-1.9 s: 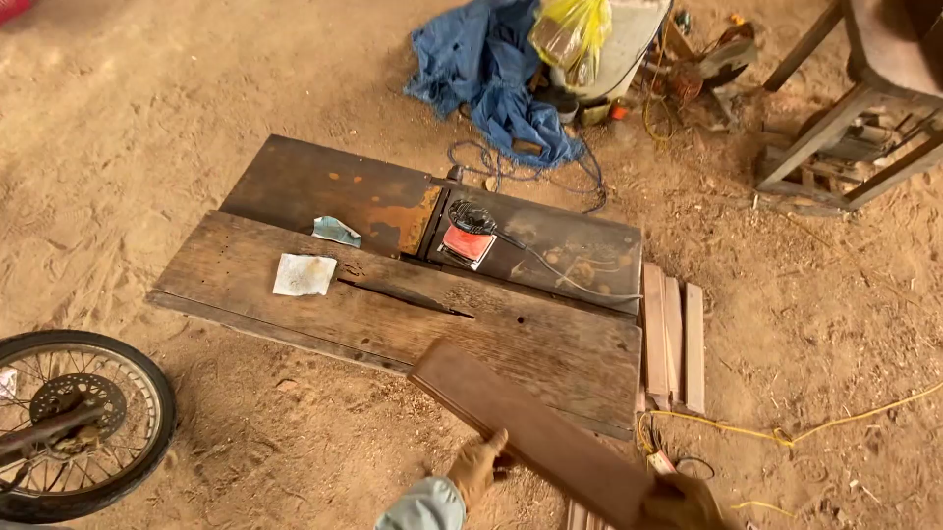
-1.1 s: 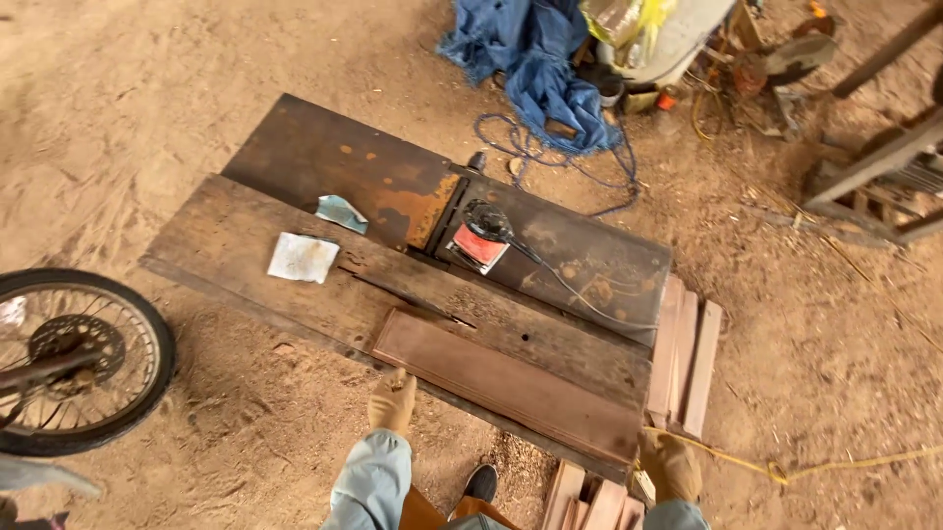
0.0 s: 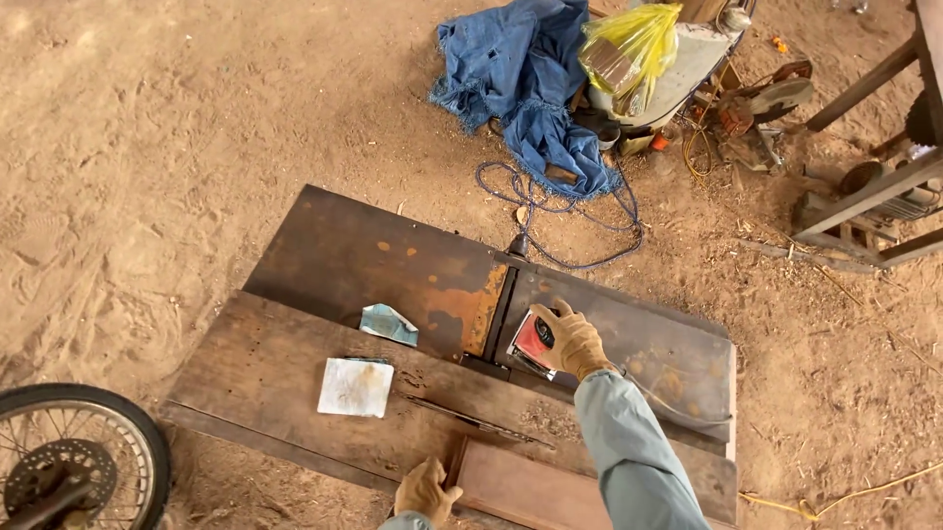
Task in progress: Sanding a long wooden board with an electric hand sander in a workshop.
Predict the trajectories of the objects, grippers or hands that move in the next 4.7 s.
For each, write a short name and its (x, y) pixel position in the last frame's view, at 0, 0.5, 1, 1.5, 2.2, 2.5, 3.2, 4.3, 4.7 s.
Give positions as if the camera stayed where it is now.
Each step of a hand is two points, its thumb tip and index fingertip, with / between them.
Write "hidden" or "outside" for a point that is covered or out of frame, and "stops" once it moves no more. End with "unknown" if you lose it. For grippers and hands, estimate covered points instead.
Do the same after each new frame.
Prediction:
long reddish-brown wooden board: (572, 498) (586, 483) (603, 478) (628, 486) stops
red and black electric hand sander: (538, 340) (775, 416) outside (727, 505) (619, 471) (697, 489) (720, 504) (665, 496) (774, 519)
left hand: (460, 488)/(440, 475) (458, 473)/(436, 460) (540, 481)/(519, 425) (551, 512)/(549, 443) (545, 515)/(544, 440) (553, 524)/(550, 443) (553, 526)/(548, 445) (550, 522)/(539, 434) (550, 522)/(535, 437)
right hand: (542, 352)/(533, 305) (773, 423)/(780, 392) outside/(836, 526) (731, 510)/(764, 486) (617, 458)/(651, 439) (708, 482)/(730, 475) (726, 504)/(761, 481) (668, 479)/(699, 480) (790, 519)/(821, 502)

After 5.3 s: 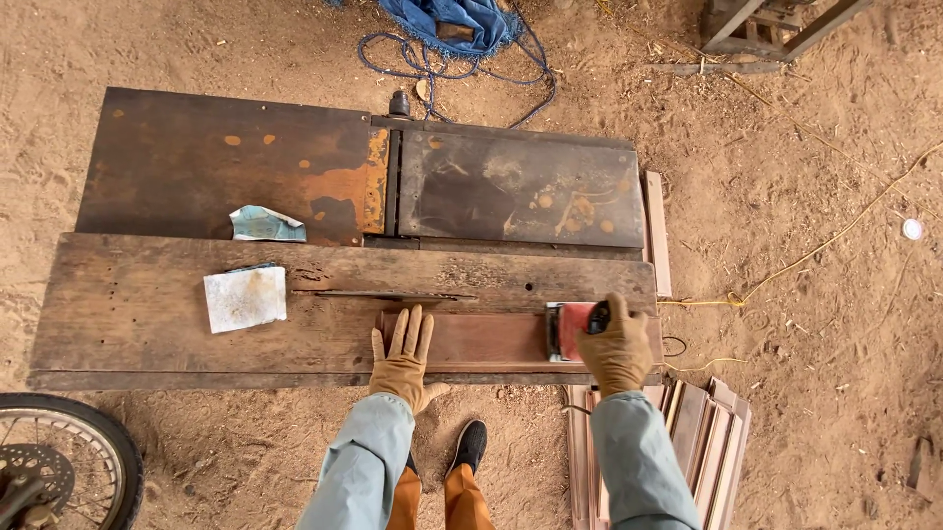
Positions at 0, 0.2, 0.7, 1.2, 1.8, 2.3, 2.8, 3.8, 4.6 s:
red and black electric hand sander: (575, 328) (524, 326) (484, 327) (629, 327) (585, 342) (484, 333) (506, 339) (607, 331) (460, 329)
right hand: (585, 322)/(604, 302) (523, 315)/(551, 301) (478, 319)/(500, 300) (641, 322)/(659, 302) (591, 340)/(617, 315) (477, 322)/(508, 302) (499, 324)/(529, 313) (614, 332)/(637, 305) (453, 314)/(480, 299)

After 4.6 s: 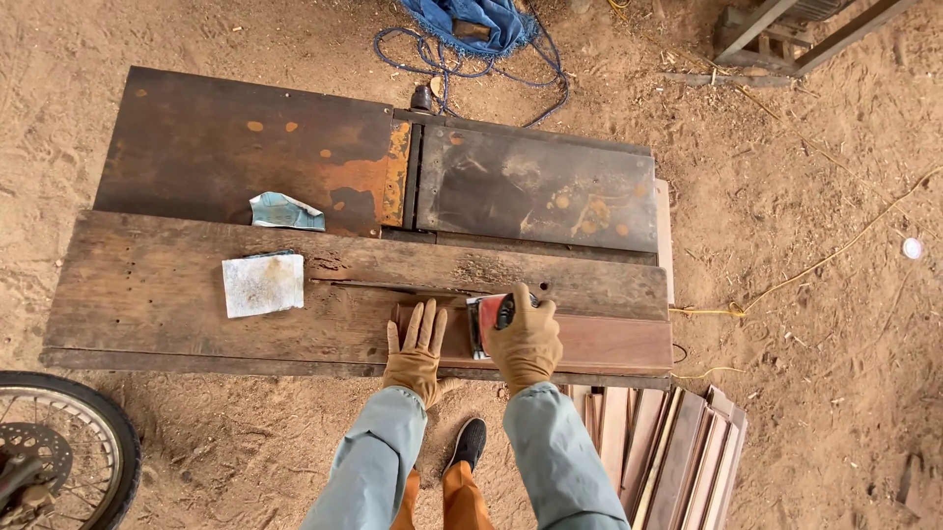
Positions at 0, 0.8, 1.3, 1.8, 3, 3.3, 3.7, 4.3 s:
red and black electric hand sander: (492, 321) (636, 327) (629, 342) (528, 331) (630, 340) (670, 340) (625, 329) (510, 329)
right hand: (486, 306)/(513, 292) (651, 320)/(668, 304) (640, 338)/(666, 318) (536, 325)/(555, 301) (636, 334)/(664, 316) (680, 336)/(708, 317) (631, 331)/(656, 304) (506, 316)/(534, 299)

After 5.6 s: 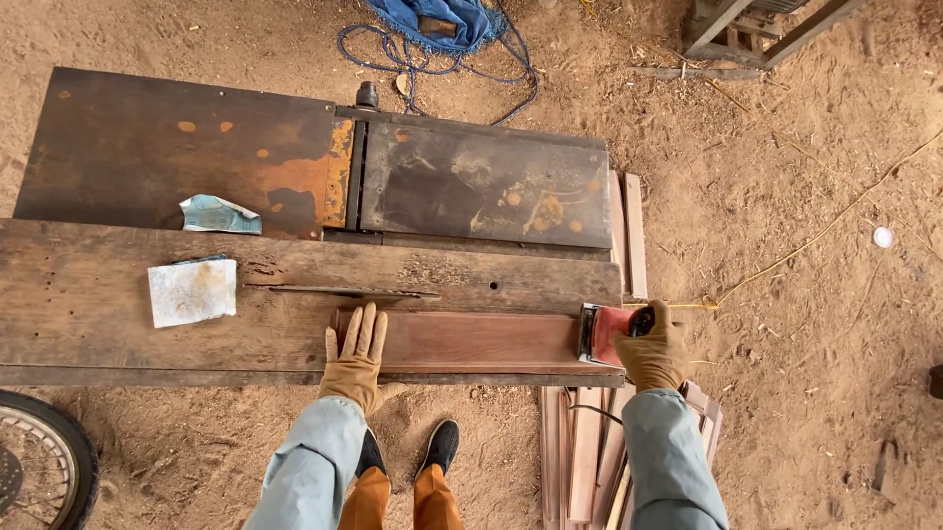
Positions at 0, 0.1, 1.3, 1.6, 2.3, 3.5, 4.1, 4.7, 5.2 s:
red and black electric hand sander: (610, 331) (613, 334) (418, 331) (401, 328) (584, 341) (444, 343) (393, 324) (569, 330) (580, 335)
left hand: (410, 392)/(381, 315) (410, 392)/(381, 315) (387, 384)/(363, 306) (357, 382)/(350, 326) (360, 377)/(347, 327) (333, 373)/(340, 333) (348, 381)/(347, 338) (351, 376)/(357, 333) (337, 376)/(355, 343)
right hand: (619, 329)/(646, 306) (621, 332)/(652, 303) (411, 315)/(446, 293) (395, 308)/(421, 295) (600, 336)/(617, 317) (444, 331)/(472, 308) (390, 303)/(416, 294) (581, 320)/(597, 305) (584, 337)/(609, 310)

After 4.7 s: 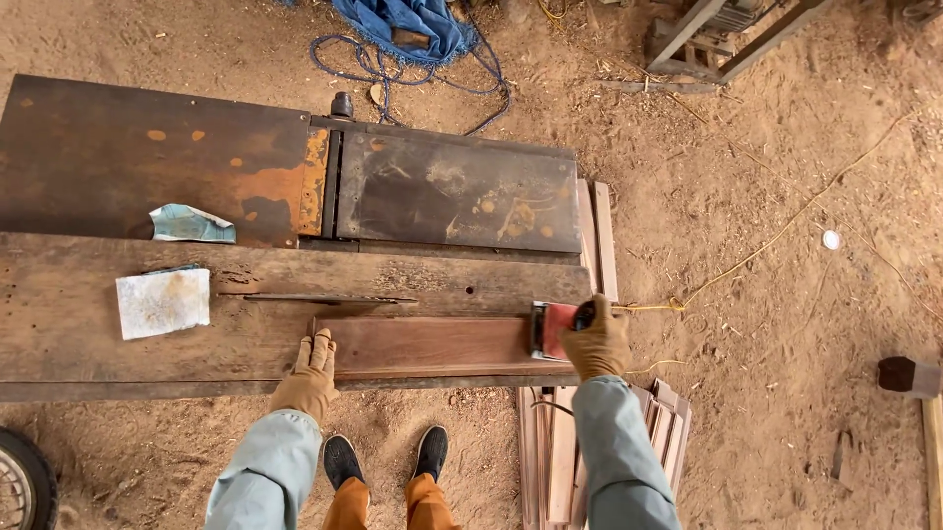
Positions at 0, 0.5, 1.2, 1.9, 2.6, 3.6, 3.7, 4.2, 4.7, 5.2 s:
red and black electric hand sander: (558, 328) (569, 333) (403, 344) (336, 348) (431, 334) (555, 333) (538, 336) (425, 342) (351, 331) (470, 334)
left hand: (342, 381)/(346, 338) (327, 382)/(344, 348) (307, 388)/(323, 339) (333, 385)/(342, 363) (333, 385)/(324, 342) (326, 387)/(316, 349) (329, 388)/(318, 349) (332, 391)/(318, 351) (315, 397)/(322, 366) (305, 386)/(322, 355)
right hand: (570, 318)/(585, 304) (573, 335)/(596, 307) (409, 343)/(430, 303) (330, 337)/(366, 306) (439, 330)/(460, 299) (561, 333)/(585, 300) (543, 334)/(568, 308) (434, 338)/(451, 306) (350, 321)/(373, 305) (475, 321)/(495, 313)

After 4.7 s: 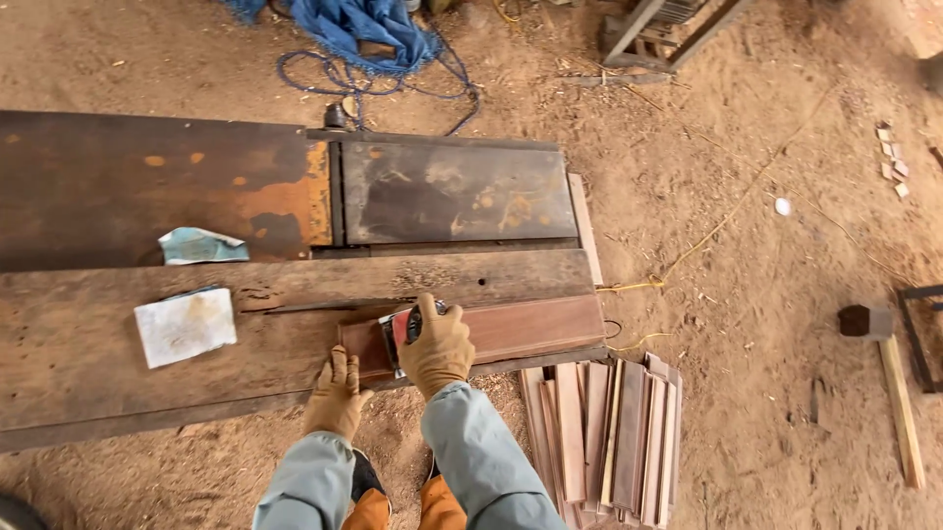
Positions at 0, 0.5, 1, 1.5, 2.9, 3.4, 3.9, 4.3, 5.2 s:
long reddish-brown wooden board: (477, 334) (469, 335) (466, 338) (475, 341) hidden hidden (427, 357) (461, 337) (466, 332)
red and black electric hand sander: (404, 333) (506, 324) (591, 310) (563, 311) (478, 299) (571, 299) (550, 313) (461, 323) (420, 323)
left hand: (365, 403)/(365, 374) (350, 395)/(361, 364) (362, 394)/(340, 359) (352, 404)/(362, 373) unknown
right hand: (402, 324)/(420, 306) (510, 311)/(526, 302) (597, 306)/(613, 285) (569, 310)/(584, 277) (475, 292)/(490, 277) (571, 288)/(586, 275) (550, 295)/(564, 284) (459, 313)/(477, 294) (416, 309)/(429, 295)

